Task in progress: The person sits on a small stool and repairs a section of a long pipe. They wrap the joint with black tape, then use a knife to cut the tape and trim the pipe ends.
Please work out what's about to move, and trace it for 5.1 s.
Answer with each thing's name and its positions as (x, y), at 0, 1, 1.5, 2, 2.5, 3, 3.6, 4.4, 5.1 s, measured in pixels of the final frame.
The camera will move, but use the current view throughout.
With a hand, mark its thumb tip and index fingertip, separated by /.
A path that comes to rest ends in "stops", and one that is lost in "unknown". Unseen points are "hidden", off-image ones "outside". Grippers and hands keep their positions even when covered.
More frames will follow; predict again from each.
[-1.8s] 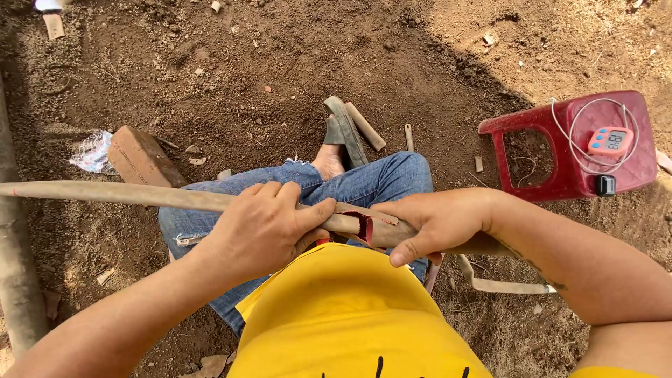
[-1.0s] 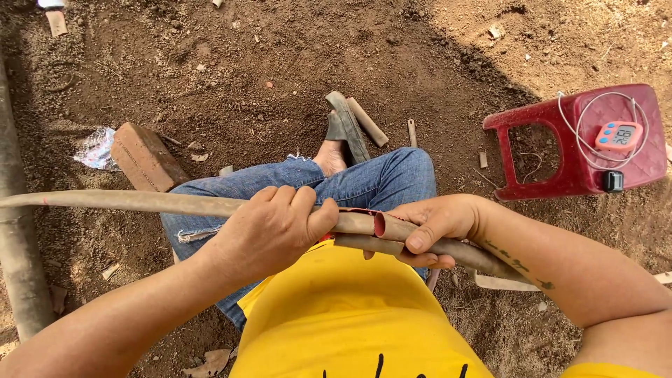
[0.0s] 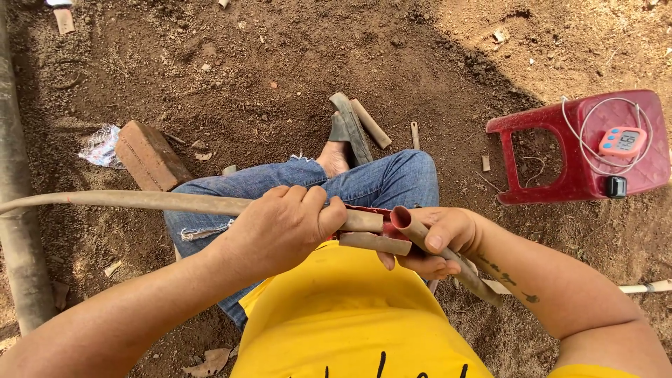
long tan flexible pipe: (147, 200) (156, 204) (159, 205) (161, 203) (160, 195) (160, 200) (177, 192) (175, 183) (173, 183)
short tan pipe section with red interior: (449, 257) (412, 240) (384, 241) (404, 213) (391, 219) (395, 247) (396, 198) (396, 224) (384, 221)
left hand: (322, 220)/(334, 204) (324, 219)/(314, 207) (324, 217)/(317, 207) (323, 214)/(315, 206) (325, 242)/(314, 215) (346, 265)/(334, 242) (334, 208)/(327, 199) (325, 193)/(319, 185) (328, 203)/(327, 193)
right hand: (438, 243)/(393, 265) (371, 256)/(383, 218) (364, 252)/(368, 236) (370, 226)/(382, 200) (364, 240)/(358, 220) (366, 251)/(359, 231) (369, 205)/(371, 183) (403, 231)/(396, 222) (396, 230)/(397, 226)

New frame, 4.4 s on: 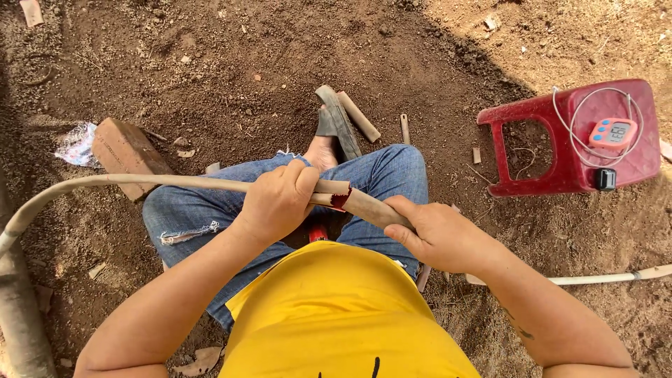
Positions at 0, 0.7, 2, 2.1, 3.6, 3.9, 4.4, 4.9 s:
long tan flexible pipe: (158, 180) (156, 180) (152, 194) (150, 192) (144, 199) (144, 199) (155, 197) (165, 194)
short tan pipe section with red interior: (388, 218) (376, 216) (484, 189) (473, 170) (509, 201) (499, 202) stops
left hand: (316, 187)/(309, 179) (320, 197)/(318, 186) (351, 194)/(345, 180) (340, 185)/(334, 176) (340, 197)/(331, 174) (334, 192)/(328, 176) (330, 200)/(334, 169) (338, 209)/(340, 173)
right hand: (395, 226)/(388, 216) (388, 225)/(390, 220) (361, 209)/(342, 184) (371, 302)/(372, 291) (444, 256)/(407, 157) (492, 200)/(428, 191) (334, 220)/(351, 158) (342, 213)/(349, 187)

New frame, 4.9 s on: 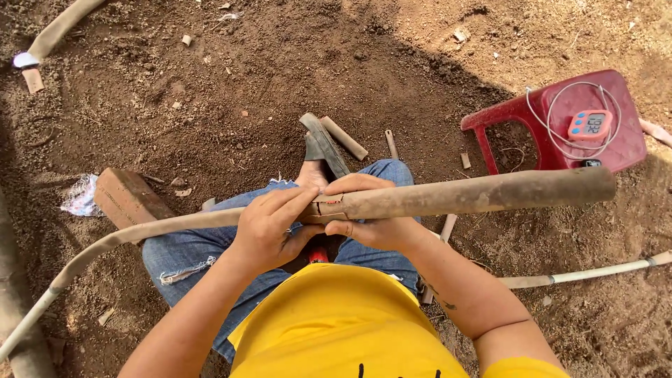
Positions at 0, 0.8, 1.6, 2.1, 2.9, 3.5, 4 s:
long tan flexible pipe: (152, 228) (120, 236) (156, 236) (266, 198) (255, 198) (142, 210) (103, 240)
short tan pipe section with red interior: (467, 195) (467, 210) (458, 196) (406, 158) (371, 167) (443, 155) (410, 186)
left hand: (322, 224)/(317, 189) (309, 207)/(316, 227) (310, 209)/(315, 223) (280, 195)/(294, 207) (261, 199)/(279, 211) (304, 185)/(309, 195) (323, 202)/(338, 200)
right hand: (323, 227)/(327, 201) (325, 239)/(325, 215) (314, 219)/(320, 202) (370, 214)/(374, 160) (536, 176)/(537, 176) (397, 208)/(400, 199) (364, 206)/(356, 161)

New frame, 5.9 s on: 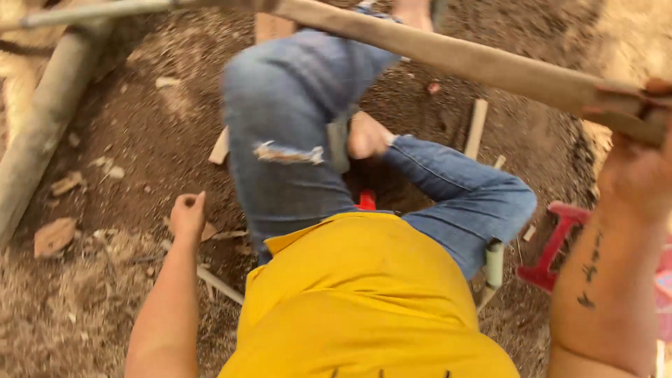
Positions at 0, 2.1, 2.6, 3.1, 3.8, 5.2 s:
long tan flexible pipe: (388, 37) hidden hidden (434, 8) (373, 98) (344, 91)
short tan pipe section with red interior: (656, 116) hidden hidden hidden (602, 270) (573, 232)
roll of black tape: (416, 364) (416, 364) (428, 353) (438, 344) outside outside
right hand: outside/(665, 88) (464, 346)/(463, 343) (378, 329)/(383, 339) (399, 330)/(405, 330) (624, 321)/(630, 280) (661, 361)/outside

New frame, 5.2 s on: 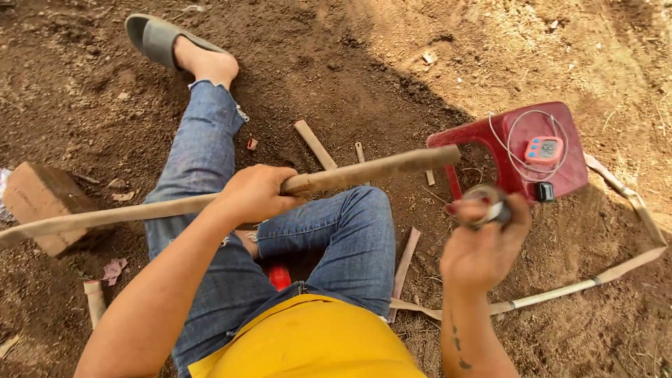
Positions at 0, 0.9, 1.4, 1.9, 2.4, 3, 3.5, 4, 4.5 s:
long tan flexible pipe: (116, 215) (153, 203) (123, 200) stops
short tan pipe section with red interior: (373, 170) (357, 275) (332, 262) stops
roll of black tape: (486, 208) (340, 214) (342, 213) (346, 214) (339, 224) (335, 235) (332, 240) stops
left hand: (297, 202)/(292, 197) (323, 277)/(323, 257) (329, 216)/(335, 202) (334, 216)/(335, 208) (322, 216)/(331, 208) (323, 235)/(335, 213) (321, 228)/(338, 216) (326, 234)/(342, 223) (321, 229)/(335, 217)
right hand: (496, 218)/(511, 194) (336, 237)/(334, 206) (345, 235)/(349, 195) (349, 232)/(339, 199) (344, 242)/(336, 205) (334, 245)/(333, 205) (322, 248)/(322, 208) (329, 249)/(328, 213) (329, 251)/(328, 212)

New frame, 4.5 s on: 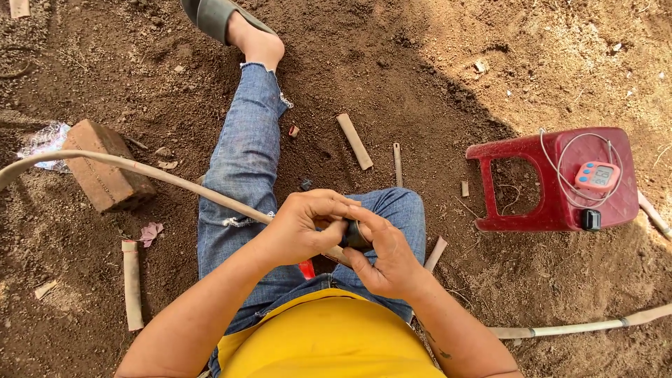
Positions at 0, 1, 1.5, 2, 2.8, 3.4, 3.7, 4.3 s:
roll of black tape: (356, 234) (363, 231) (363, 236) (365, 226) (355, 223) (352, 224) (361, 216) (361, 224)
left hand: (342, 224)/(358, 214) (352, 237)/(369, 226) (347, 237)/(366, 228) (345, 223)/(354, 213) (350, 221)/(351, 209) (334, 205)/(344, 203) (342, 222)/(346, 210) (345, 220)/(357, 212)
right hand: (348, 248)/(352, 208) (356, 248)/(352, 203) (357, 248)/(352, 204) (358, 239)/(357, 185) (345, 236)/(347, 189) (344, 240)/(345, 190) (356, 236)/(359, 179) (353, 238)/(351, 182)

